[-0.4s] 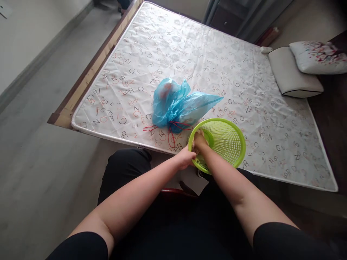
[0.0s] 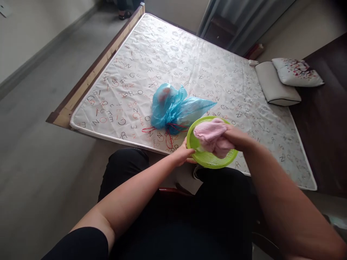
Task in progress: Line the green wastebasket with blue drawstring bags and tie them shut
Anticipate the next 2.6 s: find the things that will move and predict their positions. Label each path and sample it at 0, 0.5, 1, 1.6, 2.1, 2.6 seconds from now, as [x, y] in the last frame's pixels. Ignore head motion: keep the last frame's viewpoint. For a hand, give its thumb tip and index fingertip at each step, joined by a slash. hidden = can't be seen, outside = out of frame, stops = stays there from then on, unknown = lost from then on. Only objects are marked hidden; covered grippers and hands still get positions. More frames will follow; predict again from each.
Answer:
green plastic wastebasket: [212, 144] [213, 137] [214, 137] [218, 138] stops
pink towel: [213, 137] [130, 108] [131, 111] stops
blue drawstring bag: [190, 112] [190, 112] [185, 116] [178, 125] [176, 136] [180, 133]
left hand: [199, 153]/[193, 138] [201, 150]/[189, 137] [198, 151]/[191, 139] [176, 116]/[175, 120] [190, 117]/[183, 119] [173, 110]/[170, 112]
right hand: [215, 127]/[208, 122] [156, 107]/[155, 101] [178, 121]/[178, 120] [199, 114]/[199, 118] [195, 122]/[200, 116] [198, 119]/[200, 121]

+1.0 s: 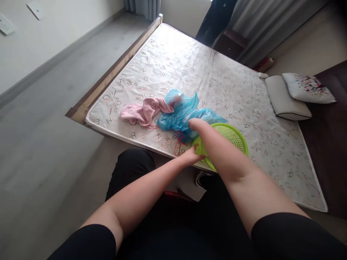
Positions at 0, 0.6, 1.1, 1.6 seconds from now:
blue drawstring bag: [195, 121] [194, 130] [192, 140] [196, 138]
left hand: [208, 158]/[199, 145] [190, 121]/[187, 124] [205, 124]/[197, 124] [188, 115]/[184, 117]
right hand: [187, 126]/[187, 125] [215, 121]/[213, 126] [211, 129]/[215, 124] [214, 126]/[213, 128]

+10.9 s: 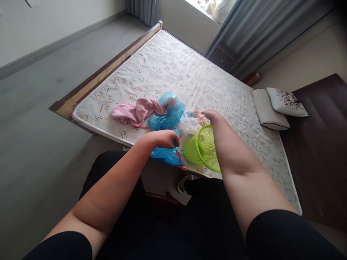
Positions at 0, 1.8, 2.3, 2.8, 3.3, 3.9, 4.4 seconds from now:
blue drawstring bag: [167, 153] [190, 152] stops
blue drawstring bag: [168, 112] [176, 110] [179, 110] [189, 125] [183, 124] [184, 126] [186, 125]
clear bag with orange and blue contents: [194, 122] [200, 115] stops
left hand: [170, 148]/[178, 149] [168, 130]/[170, 125] [167, 107]/[159, 108] [188, 134]/[182, 126] [176, 124]/[172, 118] [171, 125]/[172, 121] [177, 124]/[176, 121]
right hand: [200, 113]/[201, 114] [180, 152]/[176, 145] [175, 145]/[170, 142] [181, 129]/[181, 130] [180, 127]/[181, 129] [181, 130]/[184, 134] [186, 129]/[186, 131]

